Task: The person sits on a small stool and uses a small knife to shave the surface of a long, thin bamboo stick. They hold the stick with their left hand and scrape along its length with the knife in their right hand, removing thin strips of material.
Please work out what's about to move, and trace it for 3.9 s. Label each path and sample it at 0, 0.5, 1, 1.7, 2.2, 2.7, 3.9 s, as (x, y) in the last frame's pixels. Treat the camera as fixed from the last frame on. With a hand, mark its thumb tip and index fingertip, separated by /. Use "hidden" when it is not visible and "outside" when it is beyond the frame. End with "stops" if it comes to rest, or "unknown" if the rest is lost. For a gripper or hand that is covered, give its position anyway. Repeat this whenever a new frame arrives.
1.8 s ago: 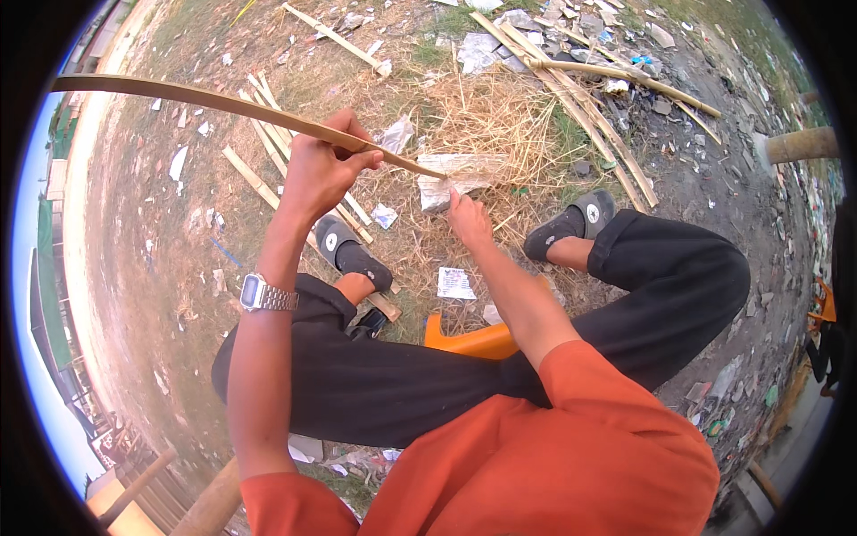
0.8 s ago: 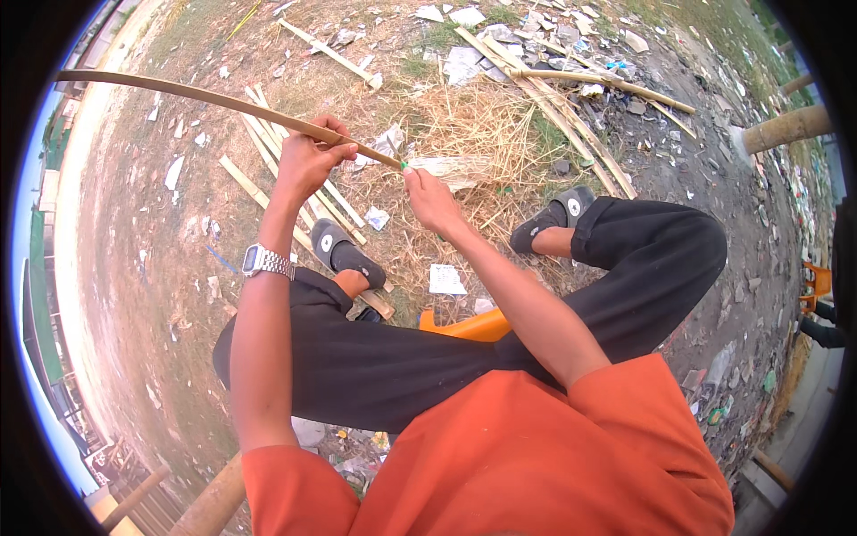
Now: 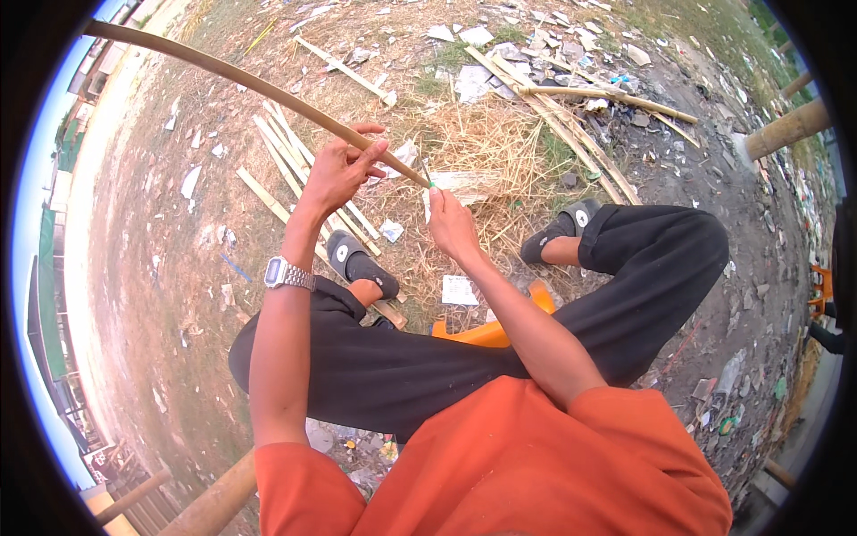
long thin bamboo stick: (268, 90) (240, 109) (230, 118) (228, 122) (233, 110) (243, 126) (303, 139)
small green-handled knife: (431, 185) (437, 168) (390, 179) (380, 177) (389, 179) (399, 182) (422, 198)
left hand: (384, 144)/(384, 140) (261, 94)/(279, 74) (234, 105)/(279, 119) (242, 109)/(281, 136) (256, 100)/(292, 130) (251, 105)/(291, 142) (254, 104)/(297, 145)
right hand: (434, 191)/(437, 205) (442, 172)/(440, 197) (397, 187)/(401, 204) (391, 195)/(407, 205) (483, 232)/(490, 244) (402, 188)/(408, 209) (426, 206)/(428, 219)

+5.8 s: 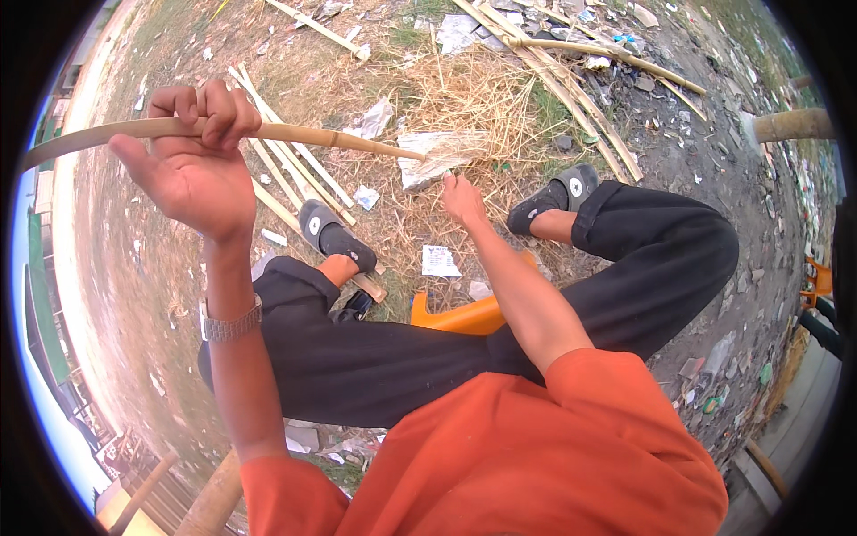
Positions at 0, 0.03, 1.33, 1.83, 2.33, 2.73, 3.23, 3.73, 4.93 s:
long thin bamboo stick: (228, 129) (225, 125) (182, 121) (192, 124) (187, 132) (184, 126) (176, 141) (212, 127) (252, 142)
small green-handled knife: (453, 176) (455, 171) (400, 160) (397, 155) (397, 147) (418, 168) (408, 152) (437, 166) (419, 160)
left hand: (120, 131)/(190, 122) (118, 133)/(192, 113) (207, 96)/(234, 75) (213, 103)/(241, 91) (222, 108)/(246, 100) (210, 103)/(249, 113) (167, 143)/(230, 151) (150, 129)/(220, 137) (228, 100)/(249, 139)
right hand: (449, 173)/(455, 185) (450, 168)/(454, 179) (392, 162)/(400, 174) (395, 161)/(407, 169) (399, 159)/(408, 164) (418, 157)/(416, 166) (411, 170)/(416, 159) (433, 173)/(441, 176) (416, 171)/(424, 172)

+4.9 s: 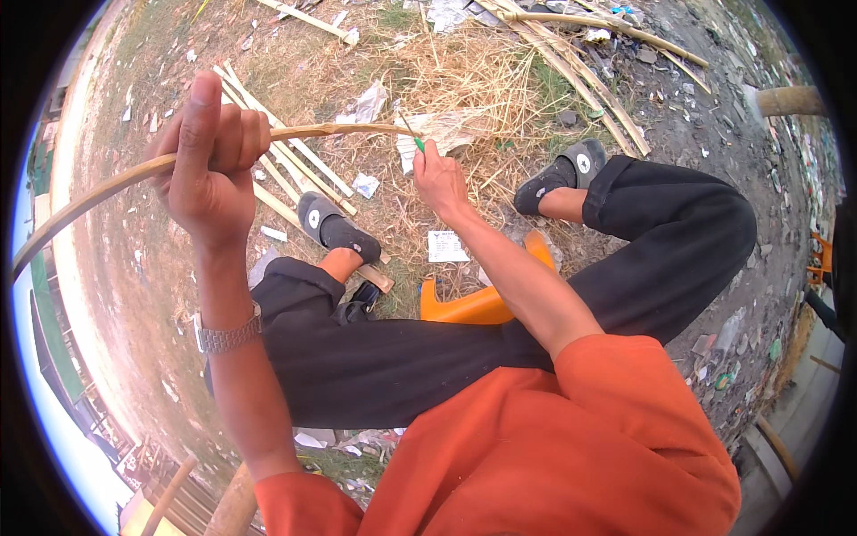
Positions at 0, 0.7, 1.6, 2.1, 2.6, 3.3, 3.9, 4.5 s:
long thin bamboo stick: (228, 142) (195, 156) (204, 148) (142, 170) (157, 145) (133, 162) (131, 131) (145, 139)
small green-handled knife: (419, 143) (413, 142) (419, 142) (472, 136) (404, 139) (382, 128) (378, 128) (383, 137)
left hand: (195, 99)/(225, 139) (236, 89)/(232, 161) (205, 82)/(209, 141) (179, 94)/(186, 147) (203, 67)/(206, 125) (189, 84)/(191, 145) (198, 62)/(207, 115) (144, 91)/(196, 145)
right hand: (416, 155)/(425, 155) (410, 152)/(418, 154) (426, 154)/(429, 153) (455, 131)/(459, 125) (402, 147)/(412, 149) (397, 148)/(406, 147) (376, 140)/(386, 141) (384, 153)/(395, 150)

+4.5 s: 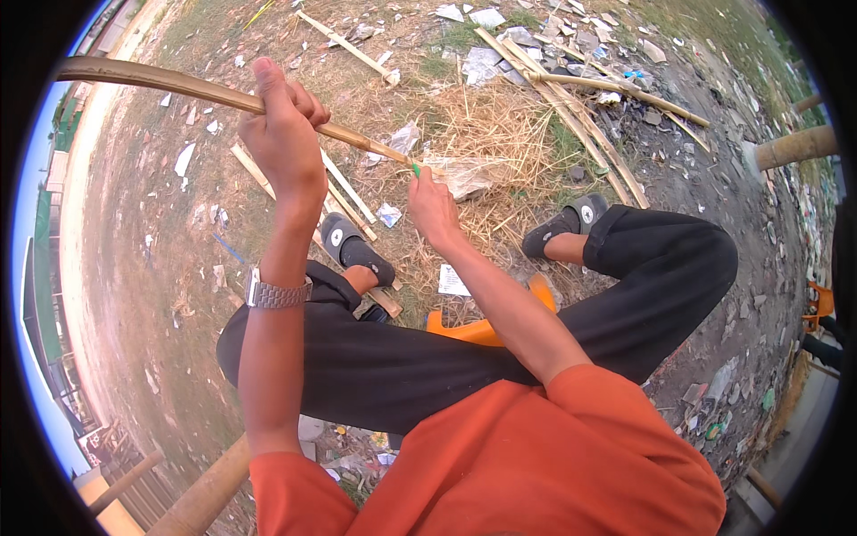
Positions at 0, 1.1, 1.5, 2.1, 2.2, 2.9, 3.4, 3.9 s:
long thin bamboo stick: (246, 102) (277, 101) (270, 104) (266, 112) (271, 109) (271, 110) (254, 111) (249, 120)
small green-handled knife: (416, 170) (427, 180) (438, 186) (448, 200) (445, 201) (451, 185) (467, 171) (430, 164)
left hand: (258, 62)/(287, 124) (288, 50)/(306, 118) (284, 48)/(303, 113) (280, 60)/(299, 119) (283, 59)/(300, 123) (281, 59)/(298, 121) (285, 63)/(296, 126) (326, 91)/(296, 146)
right hand: (416, 185)/(425, 184) (422, 188)/(430, 192) (436, 191)/(441, 197) (444, 207)/(452, 210) (444, 208)/(453, 213) (451, 196)/(457, 197) (467, 174)/(473, 177) (432, 176)/(439, 181)

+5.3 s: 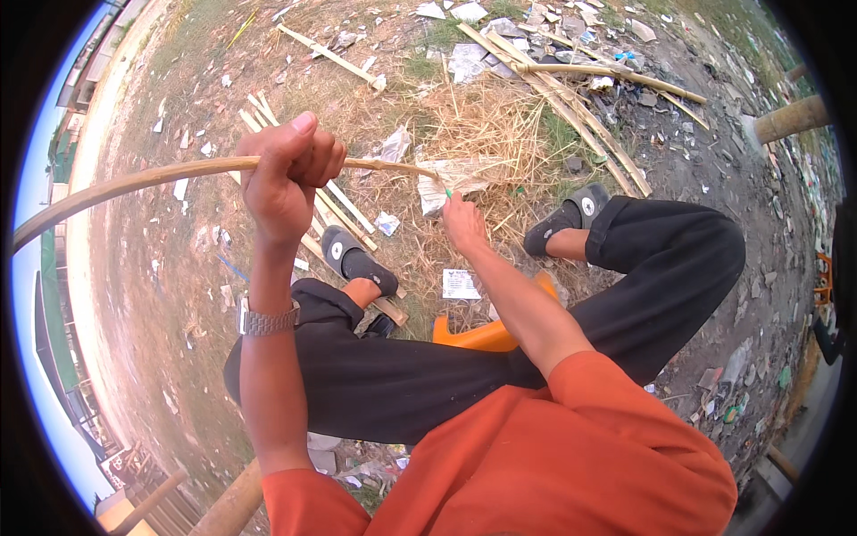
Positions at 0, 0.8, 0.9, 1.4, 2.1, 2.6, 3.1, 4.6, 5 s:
long thin bamboo stick: (234, 163) (234, 152) (227, 153) (224, 152) (233, 142) (228, 147) (220, 142) (217, 134) (216, 133)
small green-handled knife: (449, 193) (414, 155) (391, 160) (427, 185) (417, 178) (425, 177) (418, 176) (447, 191) (454, 213)
left hand: (295, 118)/(277, 173) (271, 111)/(267, 165) (263, 109)/(259, 163) (269, 112)/(259, 165) (285, 104)/(273, 162) (276, 102)/(268, 164) (254, 96)/(251, 152) (256, 87)/(252, 143) (256, 87)/(252, 143)
right hand: (447, 200)/(456, 202) (412, 165)/(421, 172) (391, 173)/(404, 177) (428, 194)/(439, 199) (416, 191)/(425, 194) (422, 188)/(429, 191) (418, 189)/(429, 192) (446, 198)/(455, 200) (449, 206)/(446, 217)

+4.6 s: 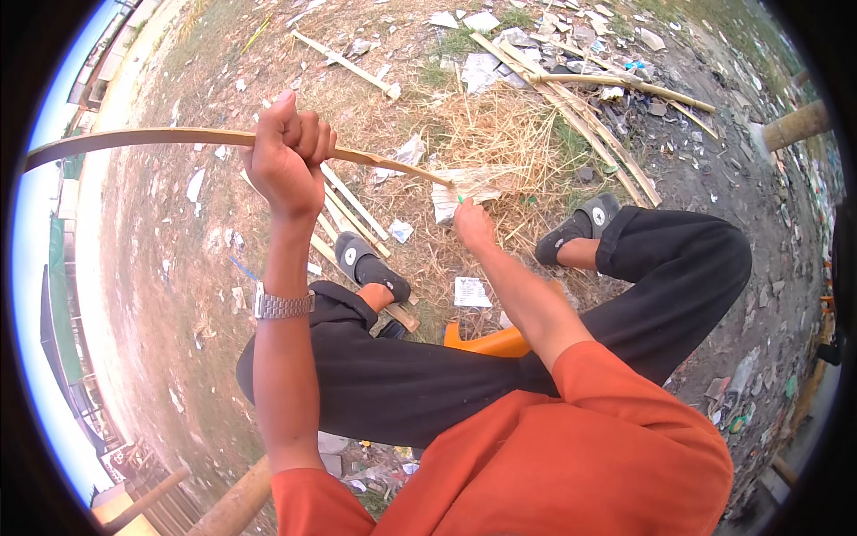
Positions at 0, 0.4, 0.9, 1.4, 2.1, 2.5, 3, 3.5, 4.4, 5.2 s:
long thin bamboo stick: (241, 138) (240, 137) (231, 140) (240, 135) (242, 146) (251, 143) (255, 144) (259, 146) (277, 130) (235, 137)
small green-handled knife: (461, 200) (468, 222) (432, 188) (444, 193) (422, 187) (431, 188) (436, 190) (430, 184) (455, 194) (433, 155)
left hand: (280, 94)/(276, 148) (281, 93)/(275, 148) (277, 95)/(273, 151) (295, 100)/(286, 153) (298, 107)/(288, 162) (306, 112)/(292, 165) (308, 107)/(294, 162) (307, 104)/(294, 162) (317, 91)/(299, 148) (277, 97)/(274, 149)
right hand: (460, 207)/(469, 209) (462, 215)/(460, 226) (425, 191)/(433, 194) (442, 200)/(451, 200) (420, 196)/(431, 200) (424, 198)/(434, 202) (434, 198)/(443, 202) (435, 197)/(442, 201) (450, 202)/(457, 206) (432, 166)/(439, 174)

